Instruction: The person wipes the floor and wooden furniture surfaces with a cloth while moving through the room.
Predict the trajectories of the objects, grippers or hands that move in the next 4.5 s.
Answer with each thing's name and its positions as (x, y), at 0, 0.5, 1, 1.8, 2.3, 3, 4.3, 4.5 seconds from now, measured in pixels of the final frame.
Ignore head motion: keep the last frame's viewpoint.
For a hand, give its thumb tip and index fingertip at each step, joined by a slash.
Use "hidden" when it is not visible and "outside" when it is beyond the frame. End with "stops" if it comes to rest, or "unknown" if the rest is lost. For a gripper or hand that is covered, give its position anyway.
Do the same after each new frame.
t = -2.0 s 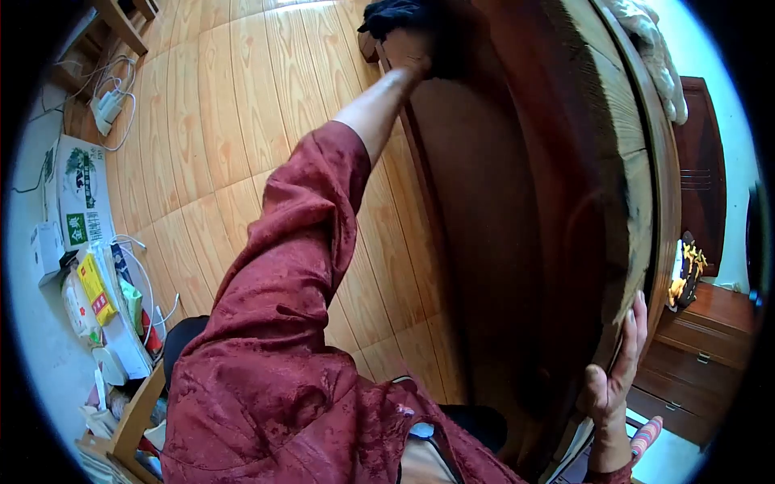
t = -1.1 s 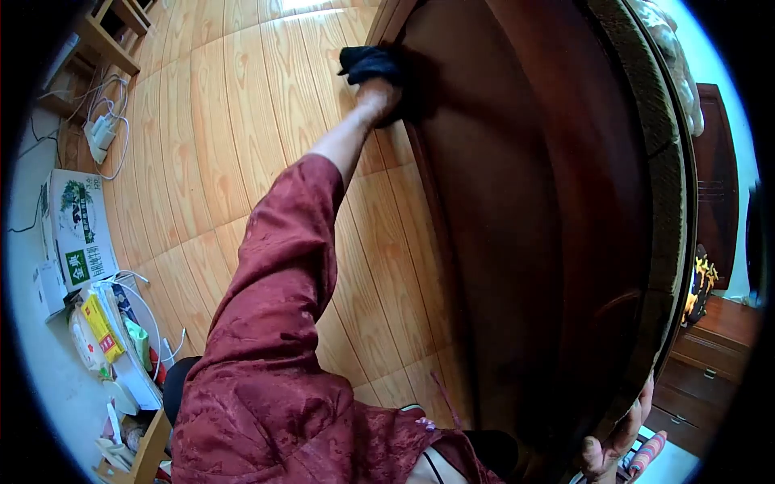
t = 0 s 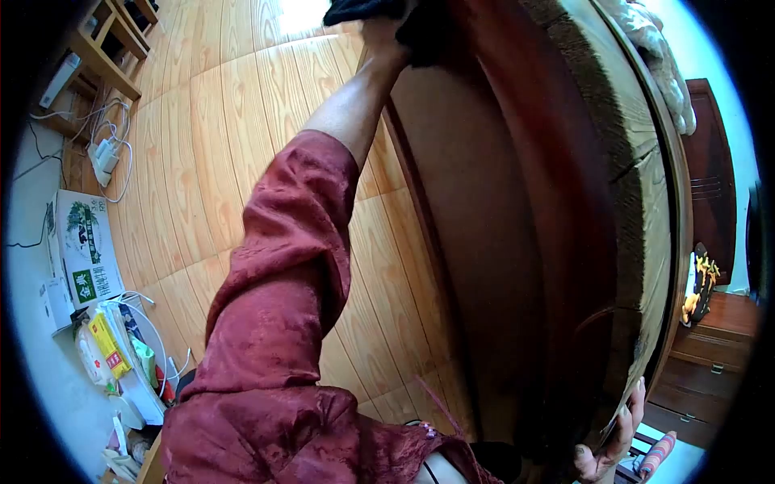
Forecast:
black cloth: (400, 15) (378, 99) (428, 41) (399, 298) (386, 206) (389, 359) (304, 295) (272, 223)
left hand: (418, 18)/(400, 9) (393, 76)/(393, 81) (426, 4)/outside (398, 336)/(413, 316) (386, 232)/(391, 209) (365, 378)/(371, 375) (287, 320)/(299, 308) (271, 224)/(275, 219)

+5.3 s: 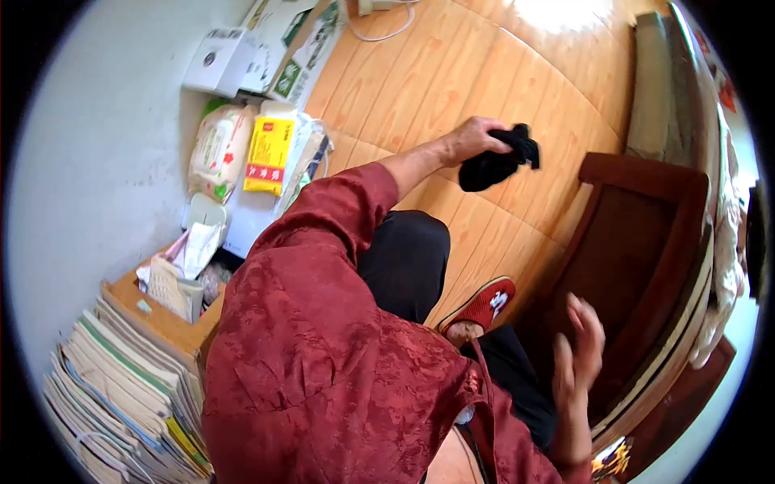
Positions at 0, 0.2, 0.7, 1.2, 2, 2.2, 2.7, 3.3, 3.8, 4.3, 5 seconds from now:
black cloth: (498, 157) (512, 186) (496, 160) (413, 259) (455, 119) (425, 121) (336, 205) (419, 85) (370, 93) (372, 57) (424, 154)
left hand: (509, 151)/(514, 143) (526, 171)/(531, 170) (479, 135)/(489, 132) (366, 255)/(368, 245) (343, 239)/(360, 192) (344, 247)/(362, 207) (363, 275)/(372, 258) (402, 185)/(402, 148) (401, 185)/(401, 149) (400, 184)/(401, 148) (397, 190)/(394, 155)
right hand: (565, 331)/(582, 298) (544, 195)/(528, 185) (553, 187)/(542, 170) (435, 271)/(439, 247) (464, 113)/(460, 103) (429, 142)/(425, 132) (340, 208)/(329, 202) (450, 110)/(441, 100) (372, 108)/(360, 92) (371, 67)/(357, 51) (428, 175)/(412, 164)

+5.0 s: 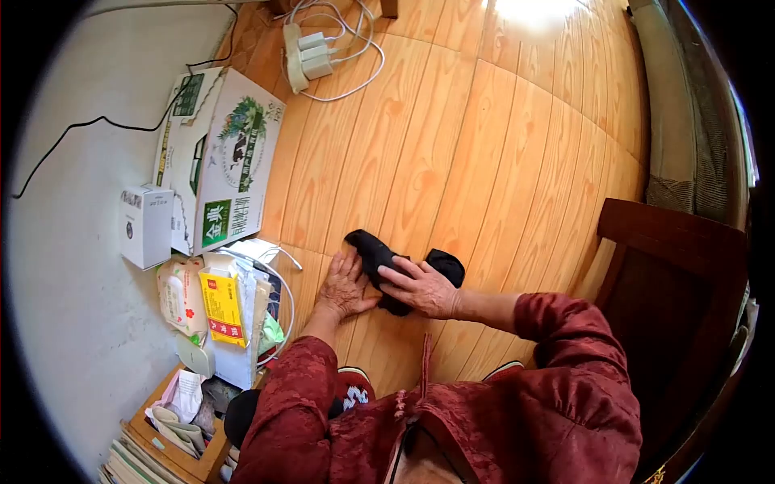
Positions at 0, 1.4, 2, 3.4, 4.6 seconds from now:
black cloth: (397, 269) (540, 130) (498, 267) (595, 248) (561, 268)
right hand: (404, 293)/(384, 284) (551, 128)/(540, 108) (516, 278)/(510, 275) (597, 245)/(603, 248) (548, 311)/(552, 287)

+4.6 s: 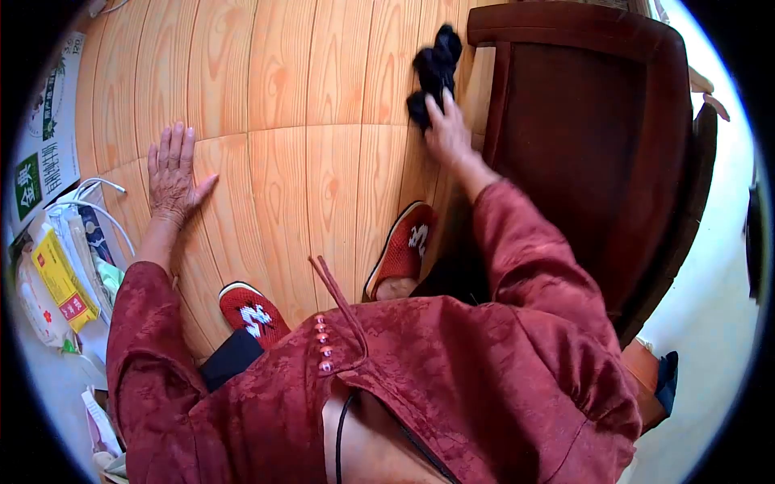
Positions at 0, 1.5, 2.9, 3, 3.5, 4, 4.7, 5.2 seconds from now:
black cloth: (434, 75) (436, 21) (247, 166) (254, 76) (272, 122) (299, 20) (267, 200) (206, 23)
left hand: (213, 171)/(190, 128) (212, 177)/(188, 128) (196, 172)/(187, 129) (214, 185)/(189, 131) (159, 193)/(158, 108) (158, 188)/(161, 107) (158, 183)/(159, 106) (151, 176)/(160, 106)
right hand: (435, 128)/(430, 98) (405, 30)/(419, 2) (283, 198)/(257, 190) (281, 97)/(261, 89) (299, 176)/(275, 171) (321, 25)/(299, 9) (288, 196)/(271, 196) (229, 6)/(209, 2)

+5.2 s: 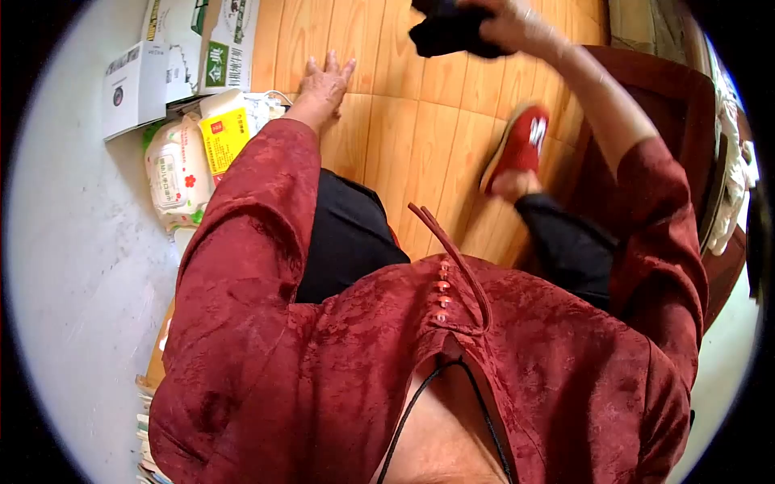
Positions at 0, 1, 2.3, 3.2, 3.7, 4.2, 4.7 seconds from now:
black cloth: (458, 29) outside outside outside outside outside outside
left hand: (331, 108)/(352, 59) (342, 97)/(336, 56) (363, 81)/(342, 55) outside outside unknown
right hand: (480, 29)/(455, 15) outside outside outside outside outside outside

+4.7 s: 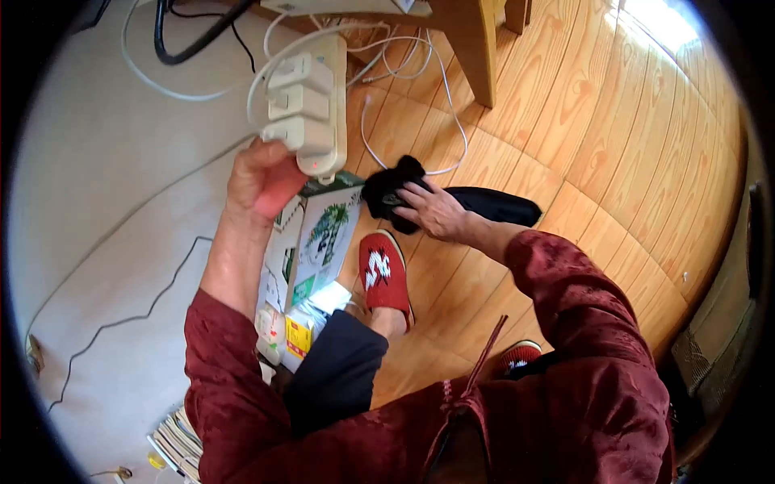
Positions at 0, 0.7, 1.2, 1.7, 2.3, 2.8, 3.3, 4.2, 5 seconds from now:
black cloth: (424, 196) (444, 111) (453, 104) (454, 171) (591, 91) (604, 78) (541, 228) (552, 144) (635, 163)
white power strip with chargers: (312, 106) (314, 128) (332, 145) (369, 142) (373, 145) (378, 146) stops
left hand: (276, 149)/(306, 107) (279, 176)/(301, 128) (306, 187)/(324, 144) (369, 160)/(369, 137) (399, 162)/(379, 142) (433, 191)/(400, 143) (479, 253)/(458, 182) stops
right hand: (417, 219)/(399, 209) (432, 49)/(438, 48) (437, 38)/(440, 28) (437, 193)/(420, 180) (563, 88)/(557, 64) (612, 86)/(609, 66) (524, 286)/(514, 270) (536, 176)/(528, 152) (634, 188)/(636, 165)

